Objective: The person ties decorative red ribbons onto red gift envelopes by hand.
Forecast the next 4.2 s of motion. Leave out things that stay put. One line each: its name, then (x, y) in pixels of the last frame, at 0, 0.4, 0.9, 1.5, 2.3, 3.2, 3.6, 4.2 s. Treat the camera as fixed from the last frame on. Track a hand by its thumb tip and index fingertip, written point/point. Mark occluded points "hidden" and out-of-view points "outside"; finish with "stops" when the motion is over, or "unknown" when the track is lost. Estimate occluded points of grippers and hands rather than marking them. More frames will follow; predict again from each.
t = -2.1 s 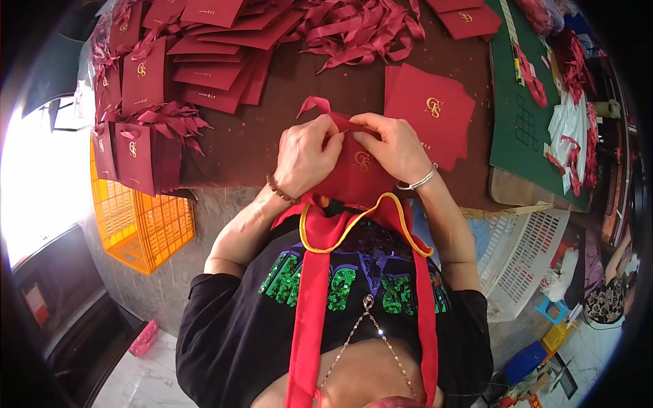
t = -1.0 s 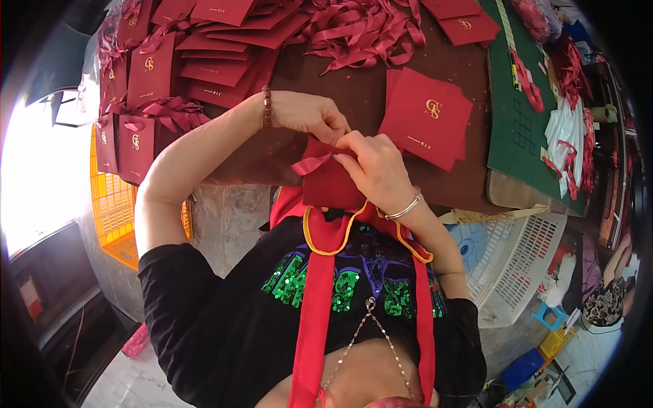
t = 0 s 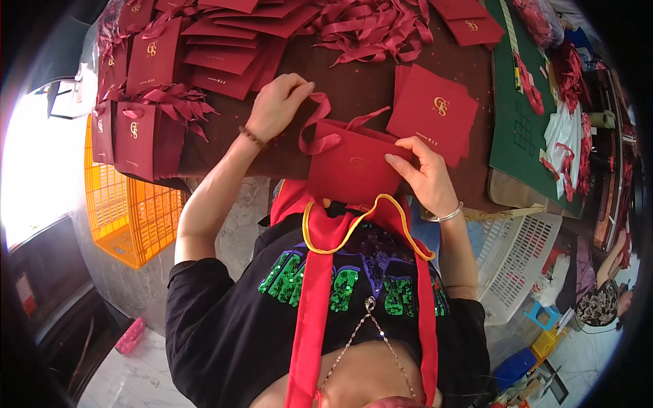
red paper gift bag with gold logo: (354, 166) (365, 163) (362, 163) (368, 167) (370, 173) (375, 173) (379, 171) (374, 169)
red satin ribbon: (310, 124) (306, 132) (294, 128) (320, 133) (317, 135) (313, 131) (315, 128) (315, 121)
left hand: (318, 95)/(311, 97) (298, 81)/(299, 78) (260, 72)/(270, 54) (373, 146)/(373, 140) (383, 153)/(379, 149) (376, 157)/(378, 155) (376, 158)/(379, 157) (379, 153)/(379, 151)

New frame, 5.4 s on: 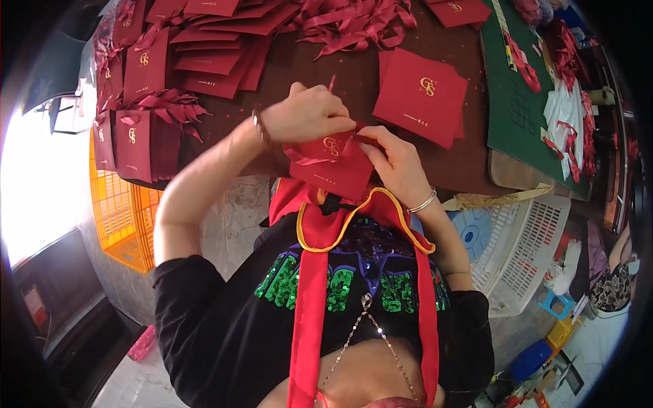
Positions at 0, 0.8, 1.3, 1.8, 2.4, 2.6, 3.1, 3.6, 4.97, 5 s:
red paper gift bag with gold logo: (332, 158) (325, 160) (325, 158) (320, 139) (331, 158) (334, 163) (345, 156) (347, 153) (357, 164) (357, 163)
red satin ribbon: (306, 159) (323, 159) (341, 131) (319, 77) (316, 100) (318, 105) (340, 91) (338, 91) (351, 100) (351, 100)
red satin ribbon: hidden hidden hidden hidden hidden hidden (300, 56) (286, 103) (279, 103) (278, 103)
left hand: (345, 123)/(339, 125) (351, 93)/(350, 98) (314, 41)/(317, 28) (294, 102)/(296, 97) (304, 124)/(303, 125) (316, 77)/(318, 63) (248, 78)/(264, 68) (270, 97)/(276, 99) (341, 137)/(345, 134) (341, 136)/(344, 132)
right hand: (365, 147)/(363, 133) (350, 151)/(357, 130) (359, 159)/(372, 133) (362, 130)/(369, 105) (332, 132)/(330, 116) (331, 138)/(332, 122) (340, 123)/(345, 109) (351, 124)/(346, 105) (358, 139)/(352, 120) (358, 139)/(353, 121)

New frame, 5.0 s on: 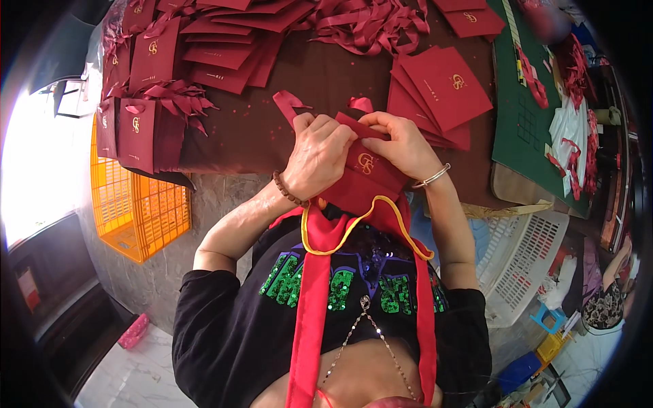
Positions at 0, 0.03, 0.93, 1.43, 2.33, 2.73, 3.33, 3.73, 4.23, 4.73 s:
red paper gift bag with gold logo: (362, 168) (362, 168) (362, 170) (359, 172) (343, 176) (345, 174) (348, 174) (354, 173) (356, 176) (368, 162)
red satin ribbon: (360, 104) (360, 104) (361, 103) (354, 105) (360, 117) (368, 114) (367, 110) (371, 106) (363, 113) (376, 103)
red satin ribbon: (287, 102) (287, 102) (286, 101) (287, 103) (309, 146) (308, 154) (305, 148) (323, 156) (320, 164) (303, 157)
left hand: (348, 141)/(352, 138) (348, 140)/(351, 136) (346, 134)/(349, 132) (347, 136)/(352, 133) (334, 137)/(342, 136) (344, 138)/(343, 139) (352, 120)/(349, 121) (346, 120)/(344, 114) (337, 137)/(337, 139) (283, 188)/(301, 133)
right hand: (364, 143)/(360, 124) (365, 144)/(360, 125) (368, 146)/(359, 124) (365, 147)/(358, 125) (350, 154)/(355, 139) (352, 155)/(356, 138) (354, 155)/(355, 142) (360, 148)/(365, 133) (398, 172)/(405, 157) (405, 154)/(408, 140)

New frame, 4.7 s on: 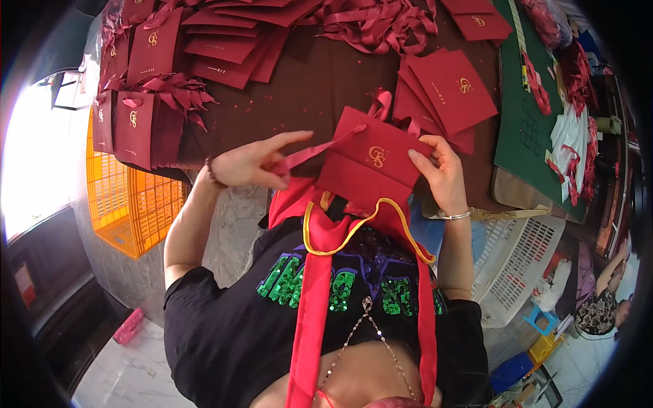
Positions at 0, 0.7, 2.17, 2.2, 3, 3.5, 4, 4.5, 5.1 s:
red paper gift bag with gold logo: (371, 162) (361, 159) (376, 167) (376, 167) (381, 172) (381, 174) (376, 176) (353, 177) (353, 178)
red satin ribbon: (383, 103) (362, 103) (366, 103) (366, 103) (362, 105) (356, 106) (361, 107) (365, 110) (394, 133)
red satin ribbon: (306, 155) (300, 123) (325, 132) (323, 131) (325, 140) (322, 154) (316, 159) (324, 178) (330, 175)
left hand: (285, 187)/(305, 131) (245, 120)/(258, 81) (373, 152)/(379, 146) (372, 151)/(378, 144) (377, 149)/(381, 141) (374, 150)/(382, 137) (374, 152)/(380, 133) (371, 142)/(366, 143) (380, 132)/(369, 132)
right hand: (409, 156)/(413, 142) (394, 150)/(396, 136) (393, 152)/(398, 140) (393, 152)/(397, 141) (392, 152)/(392, 143) (390, 153)/(391, 145) (391, 161)/(390, 150) (385, 163)/(383, 152) (382, 162)/(386, 150)

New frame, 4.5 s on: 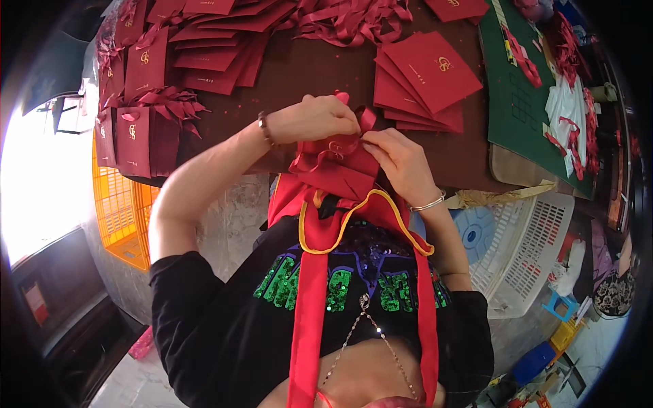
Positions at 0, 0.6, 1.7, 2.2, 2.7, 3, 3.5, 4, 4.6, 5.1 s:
red paper gift bag with gold logo: (339, 164) (340, 166) (337, 155) (348, 134) (333, 131) (285, 80) outside (207, 7) stops
red satin ribbon: (343, 98) (375, 118) (339, 105) (358, 80) (342, 74) (310, 40) outside stops
red satin ribbon: (309, 166) (316, 165) (339, 129) (363, 100) (355, 102) (306, 54) outside stops
red paper gift bag with gold logo: hidden hidden hidden hidden hidden hidden hidden hidden (388, 160) (374, 161)
red paper gift bag with gold logo: (433, 71) (433, 71) (433, 71) (433, 71) (433, 71) (433, 71) (433, 71) (425, 73) (412, 65) (412, 65)
left hand: (355, 130)/(352, 132) (364, 120)/(354, 122) (332, 41)/(335, 49) (315, 114)/(316, 97) (309, 140)/(312, 90) (236, 89)/(232, 40) (237, 1)/outside (386, 61)/(374, 55) (342, 149)/(343, 148) (334, 39)/(329, 38)
right hand: (371, 149)/(369, 139) (369, 149)/(372, 137) (360, 161)/(368, 125) (376, 136)/(392, 108) (371, 118)/(382, 109) (361, 104)/(377, 77) (453, 110)/(461, 100) (451, 87)/(464, 82) (402, 140)/(415, 128) (381, 143)/(394, 133)

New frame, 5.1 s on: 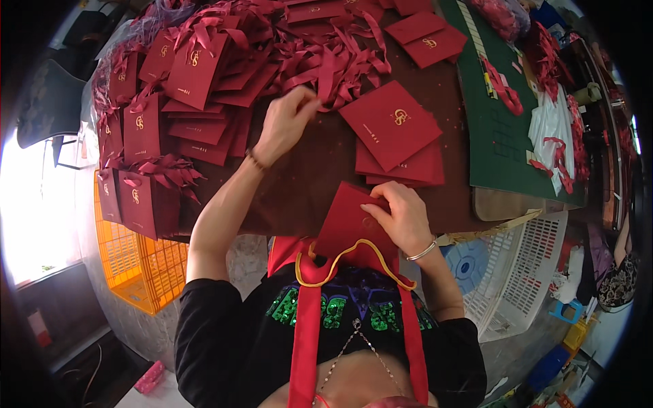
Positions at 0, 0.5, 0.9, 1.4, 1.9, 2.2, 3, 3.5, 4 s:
red paper gift bag with gold logo: (359, 225) (335, 218) (337, 218) (347, 222) (350, 223) (352, 227) (347, 232) (339, 235) (338, 235)
red satin ribbon: hidden (292, 141) (324, 102) (252, 182) (266, 169) (267, 169) (260, 182) (255, 183) (306, 211)
left hand: (314, 104)/(310, 102) (270, 164)/(266, 161) (326, 102)/(321, 97) (314, 193)/(322, 186) (332, 194)/(331, 186) (338, 198)/(336, 196) (335, 202)/(333, 200) (334, 194)/(351, 163) (339, 181)/(351, 150)
right hand: (365, 208)/(377, 196) (337, 194)/(343, 180) (341, 194)/(342, 178) (355, 193)/(350, 182) (356, 199)/(352, 180) (355, 203)/(350, 187) (353, 206)/(346, 189) (352, 217)/(355, 205) (343, 220)/(346, 211)

